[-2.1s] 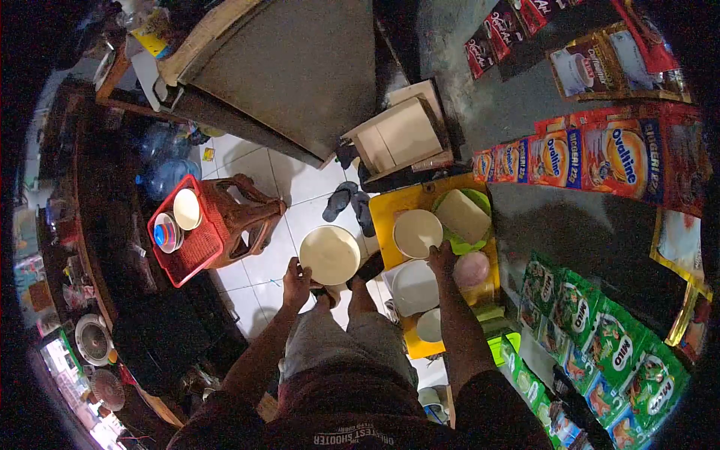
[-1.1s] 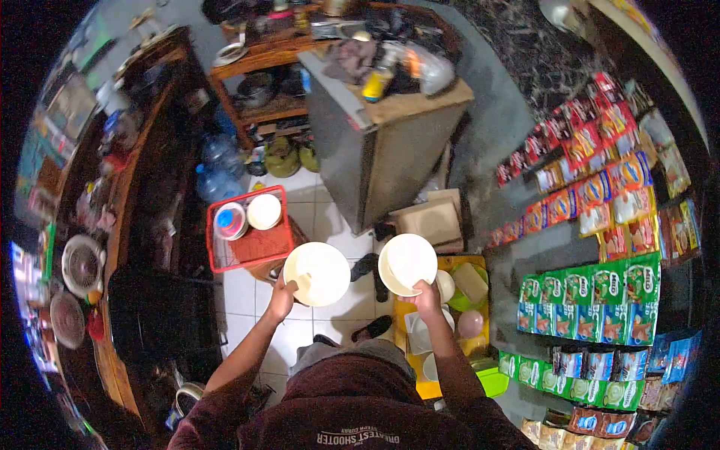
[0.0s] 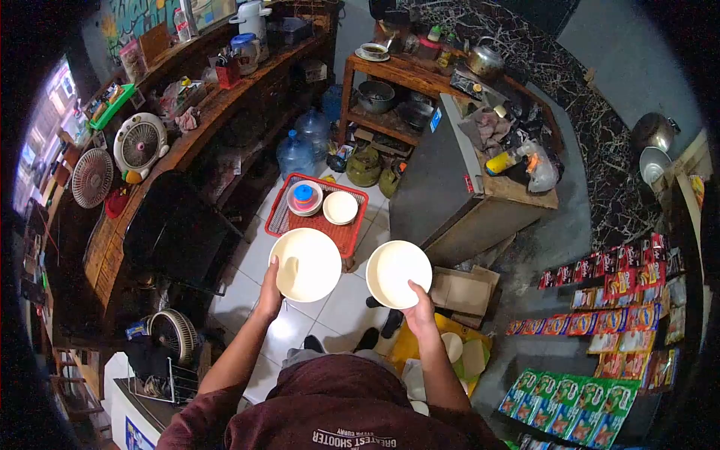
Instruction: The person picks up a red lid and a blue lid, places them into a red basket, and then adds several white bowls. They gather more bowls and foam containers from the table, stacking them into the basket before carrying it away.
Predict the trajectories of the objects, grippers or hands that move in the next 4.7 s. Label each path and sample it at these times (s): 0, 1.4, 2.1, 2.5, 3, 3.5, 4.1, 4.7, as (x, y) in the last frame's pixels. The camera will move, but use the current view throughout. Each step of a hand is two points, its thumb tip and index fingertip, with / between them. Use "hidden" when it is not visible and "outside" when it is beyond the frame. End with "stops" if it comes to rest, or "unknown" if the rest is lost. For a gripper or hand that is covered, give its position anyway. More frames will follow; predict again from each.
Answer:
cream round bowl: (305, 264) (291, 238) (297, 214) (328, 207) (340, 208) (343, 202) stops
cream round bowl: (398, 274) (333, 229) (361, 205) (382, 192) (389, 195) (385, 195) (389, 197) (386, 201)
left hand: (271, 256)/(289, 255) (269, 236)/(265, 220) (274, 209)/(277, 204) (313, 210)/(310, 207) (330, 214)/(320, 206) (351, 219)/(341, 188) stops
right hand: (413, 281)/(406, 273) (343, 232)/(347, 224) (379, 207)/(375, 214) (396, 199)/(390, 209) (401, 202)/(402, 214) (397, 203)/(399, 213) (401, 205)/(403, 215) (398, 209)/(401, 218)

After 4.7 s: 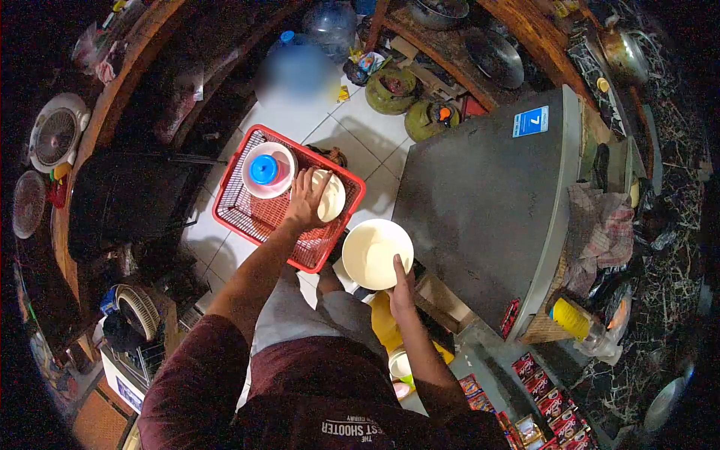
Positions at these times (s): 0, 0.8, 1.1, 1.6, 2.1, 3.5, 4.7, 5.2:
cream round bowl: (377, 254) (320, 212) (316, 210) (322, 197) stops
left hand: (328, 218)/(330, 170) (320, 255)/(303, 191) (318, 251)/(315, 185) (324, 226)/(324, 171) (319, 222)/(328, 170) (262, 302)/(254, 248) (270, 358)/(294, 345) (352, 443)/(359, 434)
right hand: (397, 257)/(401, 251) (338, 212)/(347, 205) (331, 207)/(342, 200) (340, 217)/(347, 212) (342, 221)/(349, 214) (368, 280)/(369, 265) (344, 412)/(353, 391) outside/(355, 444)

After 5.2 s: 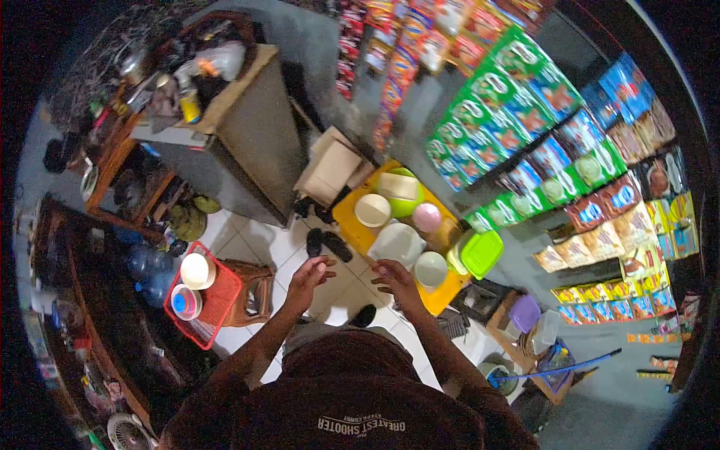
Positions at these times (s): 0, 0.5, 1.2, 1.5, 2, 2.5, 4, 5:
cream round bowl: (372, 209) (372, 209) (372, 209) (372, 209) (368, 218) (334, 210) (341, 166) (406, 210)
cream round bowl: hidden hidden hidden hidden hidden (372, 218) (419, 224) (477, 250)
left hand: (320, 265)/(327, 258) (386, 266)/(388, 261) (344, 221)/(344, 221) (360, 227)/(355, 220) (358, 233)/(354, 225) (324, 222)/(323, 217) (322, 166)/(331, 166) (384, 206)/(387, 203)
right hand: (382, 271)/(378, 264) (428, 269)/(421, 266) (375, 233)/(375, 234) (366, 237)/(366, 237) (379, 242)/(379, 241) (367, 233)/(367, 235) (429, 236)/(430, 234) (489, 262)/(477, 254)

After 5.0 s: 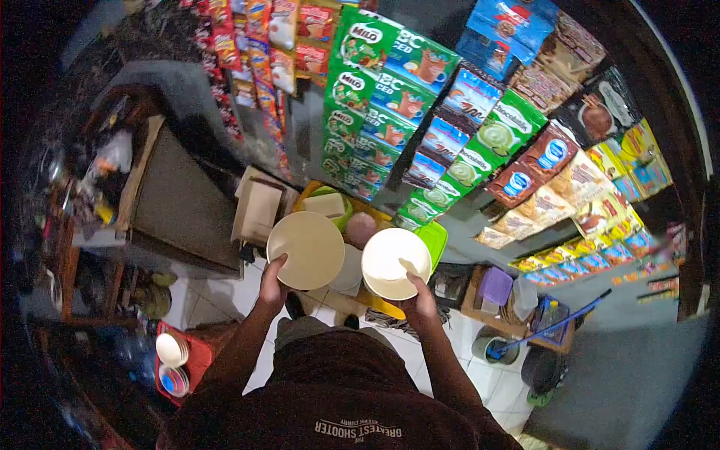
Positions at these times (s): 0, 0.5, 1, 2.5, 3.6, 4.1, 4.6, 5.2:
cream round bowl: (305, 251) (253, 314) (195, 397) (136, 385) (150, 352) (155, 351) (157, 352) hidden
cream round bowl: (396, 263) (326, 270) (233, 338) (181, 350) (180, 312) (177, 309) (174, 316) (164, 352)
left hand: (280, 256)/(289, 247) (227, 324)/(240, 308) (179, 406)/(188, 386) (165, 389)/(128, 379) (172, 355)/(143, 349) (177, 354)/(149, 347) (178, 352)/(151, 348) (164, 361)/(141, 357)
right hand: (410, 274)/(400, 265) (336, 284)/(333, 269) (232, 358)/(233, 339) (180, 366)/(171, 348) (173, 313)/(178, 299) (170, 311)/(173, 299) (166, 317)/(170, 305) (169, 346)/(166, 338)

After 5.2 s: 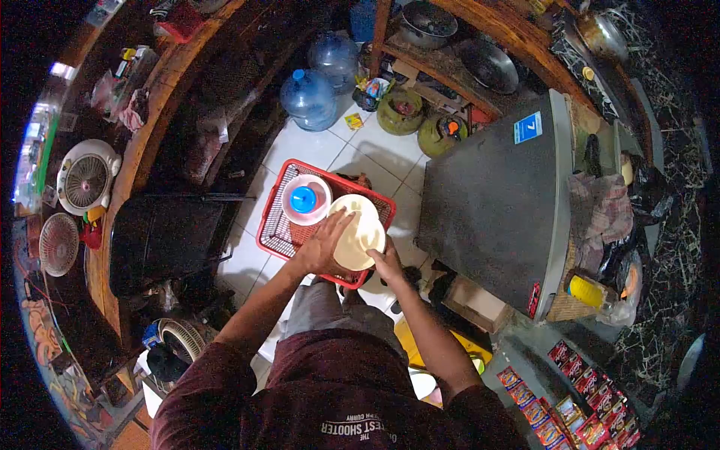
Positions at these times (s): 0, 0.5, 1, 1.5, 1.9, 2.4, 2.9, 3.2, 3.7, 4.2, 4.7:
cream round bowl: (356, 232) (352, 223) (353, 222) stops
left hand: (351, 273)/(353, 215) (344, 251)/(353, 201) (353, 245)/(361, 199) (345, 250)/(356, 200) (330, 275)/(319, 234) (325, 316)/(320, 282) (285, 342)/(281, 314) (282, 352)/(288, 332) (354, 413)/(368, 406) (387, 449)/(397, 445) (403, 424)/(409, 417)
right hand: (367, 250)/(376, 232) (366, 237)/(377, 227) (371, 238)/(382, 229) (375, 239)/(384, 231) (395, 273)/(399, 263) (406, 305)/(407, 291) (340, 342)/(344, 326) (327, 374)/(333, 360) (364, 430)/(371, 421) outside/(381, 443) (400, 430)/(403, 423)

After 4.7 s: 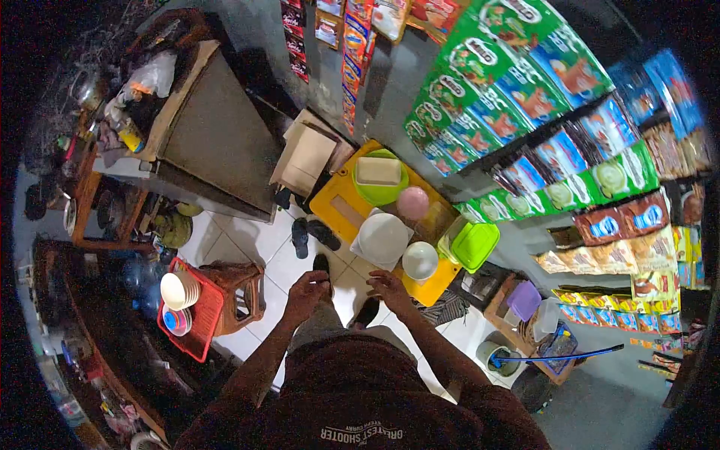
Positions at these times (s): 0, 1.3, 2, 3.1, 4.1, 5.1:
cream rectangular foam tray: (378, 171) (375, 182) (370, 211) (386, 237) (395, 240) (416, 260)
cream rectangular foam tray: hidden hidden (373, 171) (368, 182) (348, 197) (259, 288)
left hand: (327, 285)/(325, 274) (355, 189)/(353, 185) (344, 192)/(343, 193) (338, 185)/(338, 179) (323, 197)/(323, 192) (234, 291)/(235, 277)
right hand: (373, 282)/(372, 275) (356, 246)/(358, 242) (379, 213)/(385, 215) (399, 240)/(403, 241) (411, 248)/(411, 248) (444, 280)/(441, 263)

